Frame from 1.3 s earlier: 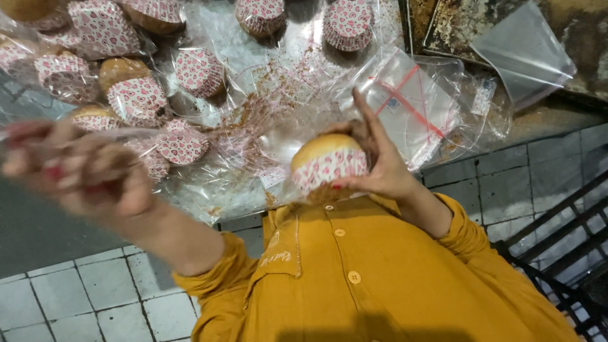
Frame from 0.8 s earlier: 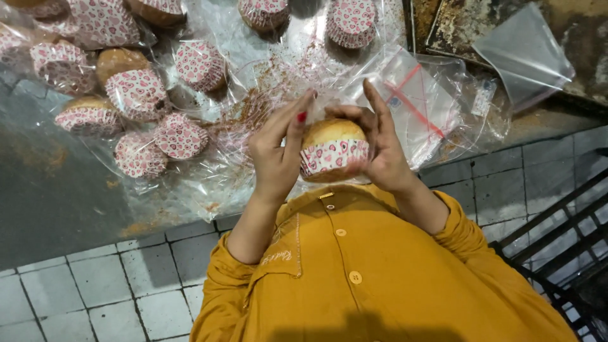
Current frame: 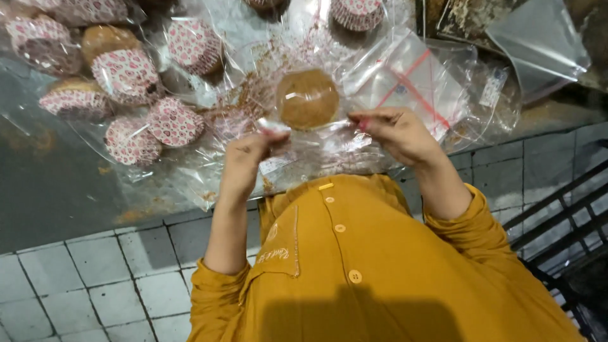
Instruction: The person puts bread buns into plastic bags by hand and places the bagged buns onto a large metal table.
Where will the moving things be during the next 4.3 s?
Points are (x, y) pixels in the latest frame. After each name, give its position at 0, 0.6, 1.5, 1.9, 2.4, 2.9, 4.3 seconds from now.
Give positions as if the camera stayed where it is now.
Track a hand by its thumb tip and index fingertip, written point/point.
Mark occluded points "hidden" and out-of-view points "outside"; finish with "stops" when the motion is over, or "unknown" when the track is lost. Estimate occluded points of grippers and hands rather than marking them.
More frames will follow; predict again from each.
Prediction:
bagged bun in pink patterned paper cup: (308, 99) (307, 122) outside outside stops
bagged bun in pink patterned paper cup: (356, 12) (356, 12) (358, 2) (333, 49) (337, 166) (343, 133) (315, 151)
left hand: (262, 132)/(285, 132) (284, 139)/(273, 110) (121, 71)/(29, 42) (277, 95)/(272, 73) (344, 111)/(343, 103) (95, 105)/(64, 81) (288, 152)/(276, 131)
right hand: (369, 117)/(354, 115) (333, 127)/(331, 100) outside (339, 62)/(362, 9) (331, 193)/(343, 105) (350, 147)/(388, 73) (350, 141)/(348, 125)

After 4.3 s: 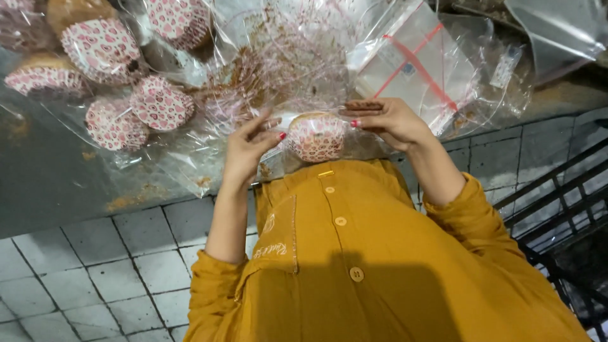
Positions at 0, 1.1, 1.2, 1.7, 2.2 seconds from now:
bagged bun in pink patterned paper cup: (316, 137) outside outside stops
bagged bun in pink patterned paper cup: hidden outside outside (271, 80) (326, 193)
left hand: (286, 136)/(273, 112) (4, 65)/outside (48, 59)/(14, 14) (279, 108)/(215, 31) (333, 114)/(329, 104)
right hand: (353, 124)/(351, 106) outside outside (293, 98)/outside (323, 188)/(334, 89)

